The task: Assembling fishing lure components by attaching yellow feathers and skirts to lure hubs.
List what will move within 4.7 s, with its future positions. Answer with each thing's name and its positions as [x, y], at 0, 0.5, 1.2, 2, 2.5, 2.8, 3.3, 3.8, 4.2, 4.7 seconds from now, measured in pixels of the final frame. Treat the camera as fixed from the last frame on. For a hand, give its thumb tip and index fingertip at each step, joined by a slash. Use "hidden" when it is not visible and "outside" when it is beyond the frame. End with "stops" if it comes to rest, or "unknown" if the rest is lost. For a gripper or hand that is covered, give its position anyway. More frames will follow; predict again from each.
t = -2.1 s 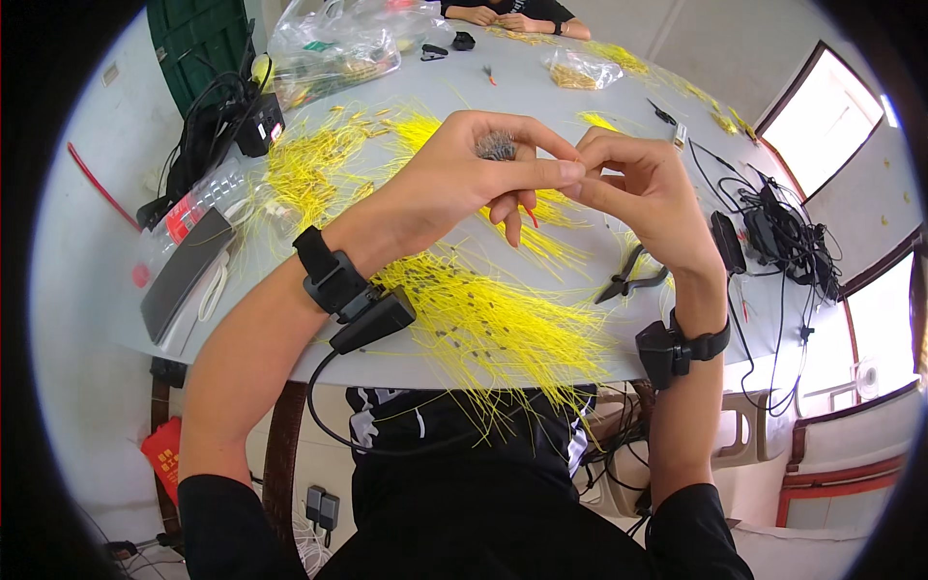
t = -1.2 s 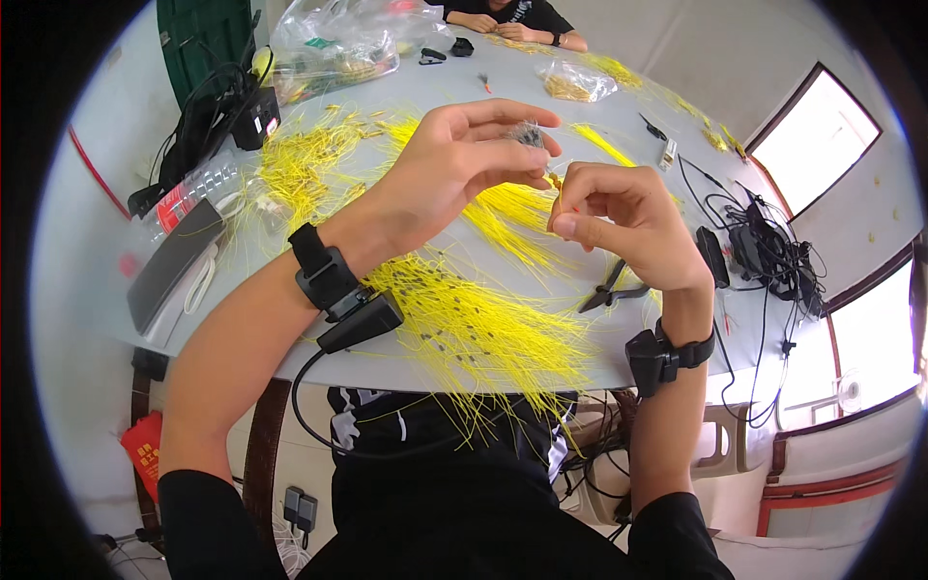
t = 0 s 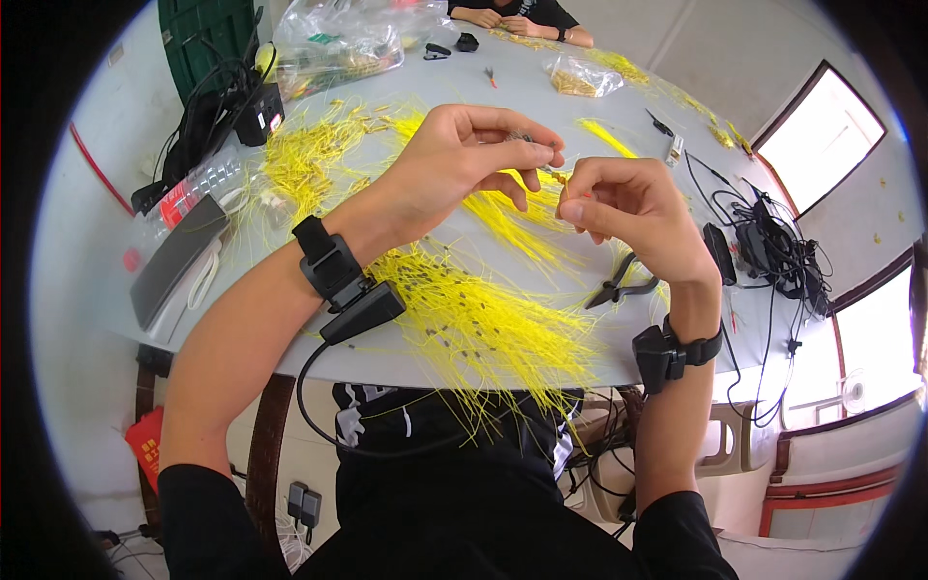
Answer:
gray bead bundle with red handle: [523, 142] [519, 146] [522, 147] [507, 160] [515, 172] [557, 179] [561, 173] [561, 198] [478, 50] [468, 67]
yellow strand with small fittings: [563, 188] [573, 172] [574, 171] [569, 173] [565, 185] [583, 176] [581, 181] [576, 224] [679, 214] hidden
left hand: [543, 150]/[560, 146] [552, 155]/[567, 151] [554, 164]/[569, 156] [559, 176]/[565, 176] [561, 194]/[561, 184] [561, 224]/[578, 166] [557, 206]/[569, 169] [538, 211]/[557, 202] [489, 87]/[493, 72] [481, 85]/[480, 80]
right hand: [565, 210]/[567, 216] [575, 183]/[574, 196] [575, 186]/[572, 197] [574, 178]/[570, 185] [568, 180]/[570, 195] [586, 169]/[588, 197] [583, 191]/[589, 218] [592, 236]/[596, 240] [690, 174]/[691, 204] [531, 212]/[531, 216]

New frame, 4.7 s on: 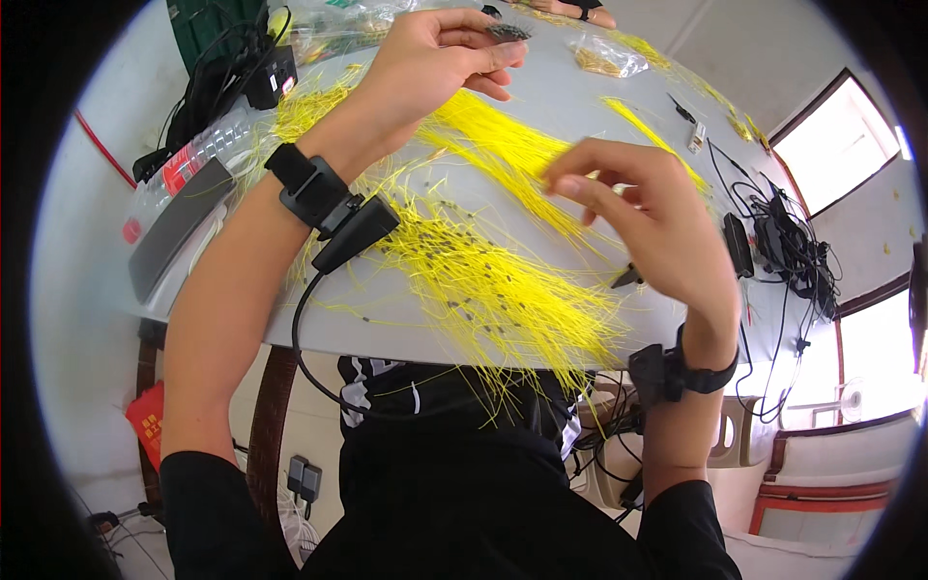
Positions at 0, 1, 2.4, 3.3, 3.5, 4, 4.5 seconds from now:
gray bead bundle with red handle: [505, 32] [534, 131] [530, 159] [543, 163] [539, 136] hidden hidden
yellow strand with small fittings: hidden [588, 231] [596, 210] [616, 183] [627, 164] [692, 80] [716, 113]
left hand: [518, 51]/[516, 46] [576, 198]/[581, 170] [578, 222]/[572, 202] [606, 206]/[591, 210] [612, 173]/[594, 171] [682, 377]/[646, 322] [754, 372]/[704, 343]
right hand: [569, 184]/[566, 189] [620, 232]/[615, 237] [630, 278]/[622, 245] [636, 196]/[635, 182] [637, 170]/[636, 162] [700, 89]/[692, 74] [746, 98]/[739, 93]

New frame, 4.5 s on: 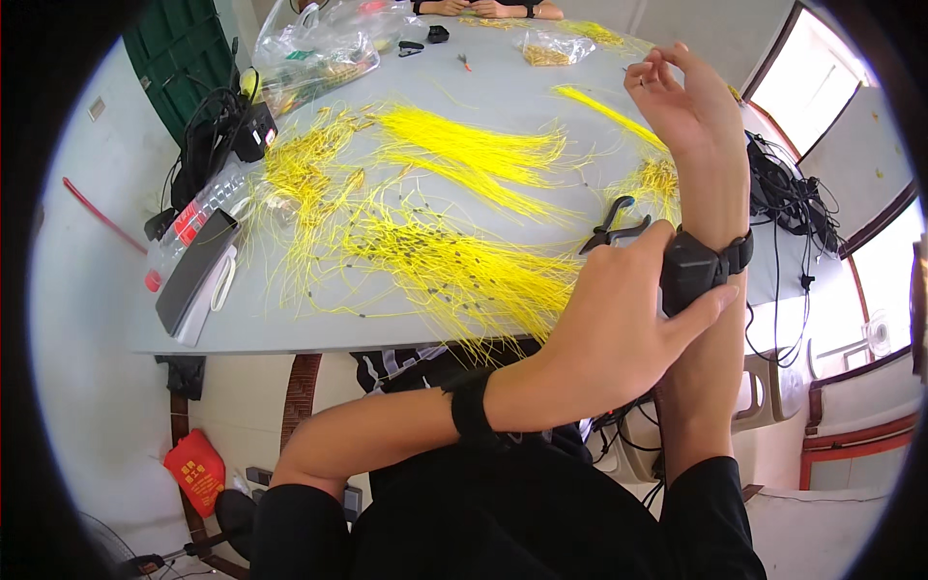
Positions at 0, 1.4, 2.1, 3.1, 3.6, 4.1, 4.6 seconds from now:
gray bead bundle with red handle: hidden [464, 228] [480, 106] [468, 153] [463, 177] [472, 178] [470, 175]
yellow strand with small fittings: [638, 68] [592, 111] [535, 16] outside [563, 92] [533, 107] [520, 125]
left hand: [721, 295]/[666, 280] [579, 155]/[558, 134] [536, 30]/[532, 27] outside [538, 83]/[547, 87] [525, 95]/[529, 97] [509, 88]/[518, 93]
right hand: [659, 44]/[656, 42] [589, 109]/[601, 105] [531, 114]/[507, 108] [403, 234]/[422, 213] [580, 103]/[574, 117] [525, 113]/[515, 134] [517, 130]/[506, 154]

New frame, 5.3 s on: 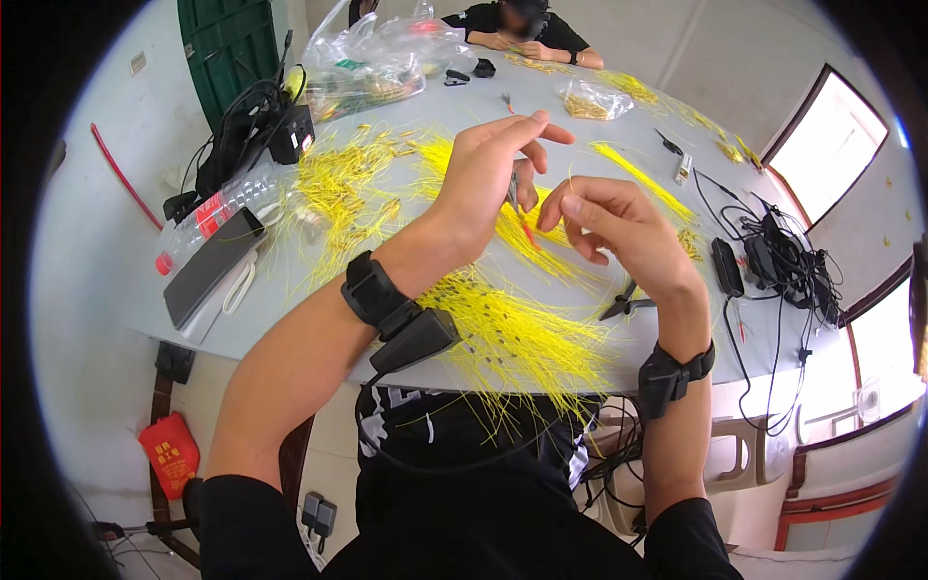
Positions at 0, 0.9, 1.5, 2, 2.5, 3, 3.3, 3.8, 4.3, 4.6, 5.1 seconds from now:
gray bead bundle with red handle: [515, 193] [557, 149] [547, 169] [546, 174] [543, 156] [540, 147] [541, 151] [539, 153] [544, 154] [550, 157] [541, 162]
yellow strand with small fittings: [568, 194] [593, 172] [589, 176] [585, 179] [581, 174] [586, 165] [586, 160] [586, 158] [588, 161] stops
left hand: [547, 116]/[567, 144] [541, 129]/[569, 135] [551, 147]/[564, 154] [562, 155]/[571, 160] [575, 158]/[582, 162] [574, 152]/[584, 159] [574, 156]/[583, 164] [569, 154]/[581, 162] [576, 162]/[585, 167] [577, 169]/[585, 171] [580, 175]/[586, 179]
right hand: [563, 199]/[547, 229] [601, 165]/[583, 196] [597, 167]/[582, 200] [594, 170]/[579, 204] [590, 172]/[577, 210] [595, 168]/[581, 199] [594, 172]/[581, 201] [595, 171]/[580, 201] [593, 171]/[581, 197] stops

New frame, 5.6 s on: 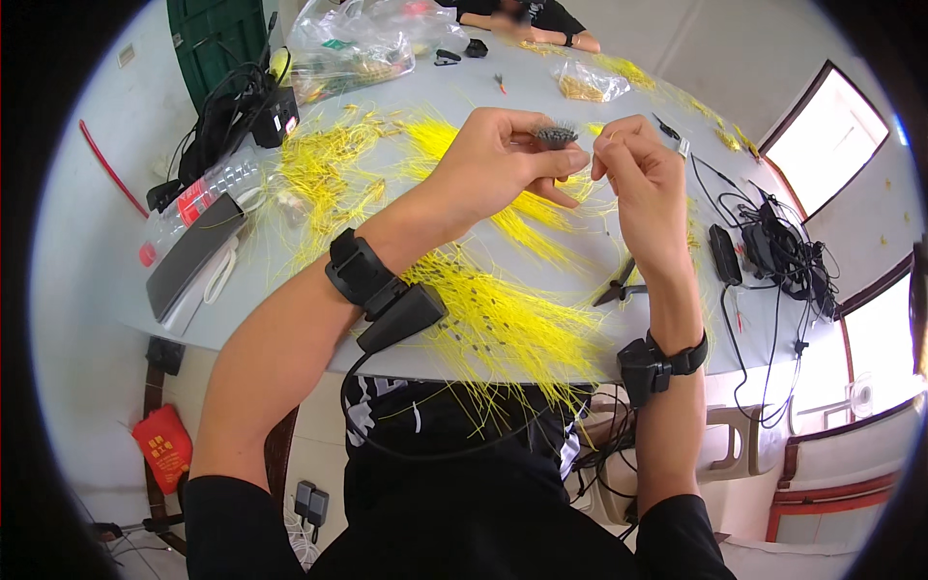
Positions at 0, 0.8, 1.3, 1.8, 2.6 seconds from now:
gray bead bundle with red handle: [555, 136] [507, 98] [504, 93] [529, 119] [539, 167]
yellow strand with small fittings: hidden hidden hidden [549, 221] [600, 173]
left hand: [585, 156]/[583, 155] [547, 114]/[540, 120] [538, 103]/[529, 110] [560, 138]/[550, 137] [577, 199]/[568, 195]
right hand: [599, 145]/[595, 174] [675, 132]/[658, 163] [563, 237]/[571, 235] [554, 225]/[561, 221] [619, 169]/[619, 174]

